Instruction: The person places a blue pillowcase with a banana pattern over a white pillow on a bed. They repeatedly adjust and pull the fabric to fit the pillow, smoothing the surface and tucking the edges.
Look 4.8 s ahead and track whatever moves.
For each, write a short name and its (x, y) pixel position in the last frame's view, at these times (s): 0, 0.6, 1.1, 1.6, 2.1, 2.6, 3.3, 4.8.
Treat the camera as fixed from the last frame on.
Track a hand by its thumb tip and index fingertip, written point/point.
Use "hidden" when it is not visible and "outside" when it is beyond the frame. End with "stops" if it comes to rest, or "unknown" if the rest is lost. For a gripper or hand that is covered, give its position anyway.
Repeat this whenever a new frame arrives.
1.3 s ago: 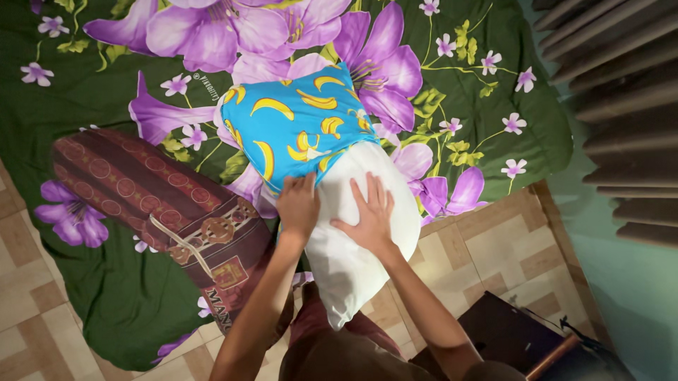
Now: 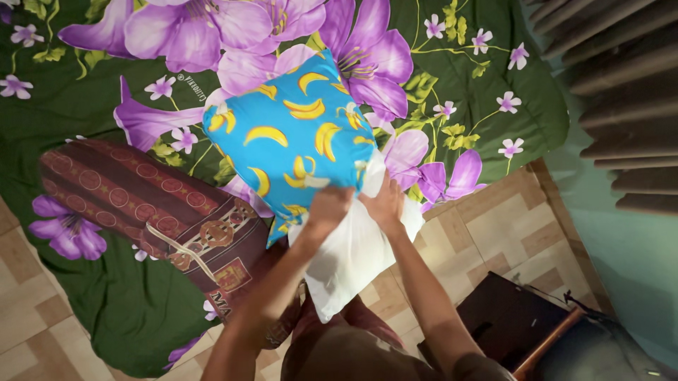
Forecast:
white pillow: (355, 241) (361, 238) (355, 238) (367, 251) (412, 227) (400, 209) (373, 175) (370, 156)
blue banana-print pillowcase: (291, 138) (285, 142) (279, 139) (278, 154) (265, 143) (232, 168) (214, 168) (297, 76)
left hand: (349, 196)/(350, 193) (336, 199)/(336, 192) (352, 176)/(348, 176) (342, 211)/(343, 204) (324, 188)/(319, 197) (293, 201)/(296, 206) (258, 189)/(270, 199) (270, 111)/(264, 102)
right hand: (359, 195)/(389, 168) (380, 198)/(400, 183) (371, 200)/(391, 183) (364, 206)/(366, 184) (360, 212)/(344, 186) (334, 210)/(329, 174) (414, 156)/(422, 140) (324, 179)/(284, 151)

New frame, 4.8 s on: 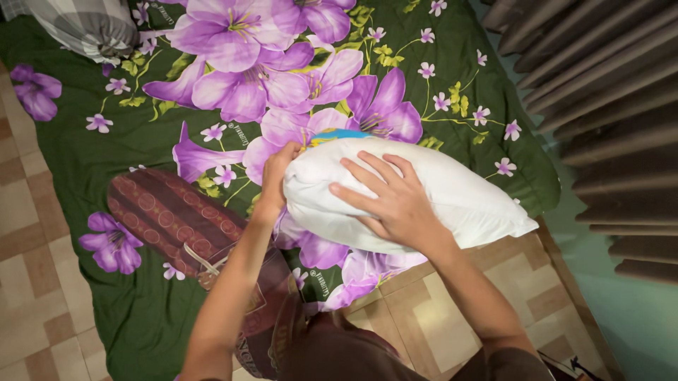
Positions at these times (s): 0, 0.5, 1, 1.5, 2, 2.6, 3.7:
white pillow: (397, 196) (397, 207) (398, 209) (396, 222) (403, 214) (382, 193) (333, 256)
blue banana-print pillowcase: (334, 135) (349, 153) (357, 142) (355, 153) (346, 152) (316, 148) (340, 194)
left hand: (309, 161)/(304, 154) (320, 179)/(319, 168) (333, 153)/(334, 144) (334, 166)/(339, 156) (345, 188)/(340, 166) (313, 178)/(309, 173) (314, 213)/(327, 204)
right hand: (357, 213)/(332, 186) (344, 233)/(335, 187) (349, 219)/(343, 176) (333, 223)/(341, 176) (347, 192)/(355, 170) (435, 188)/(473, 157) (377, 231)/(397, 215)

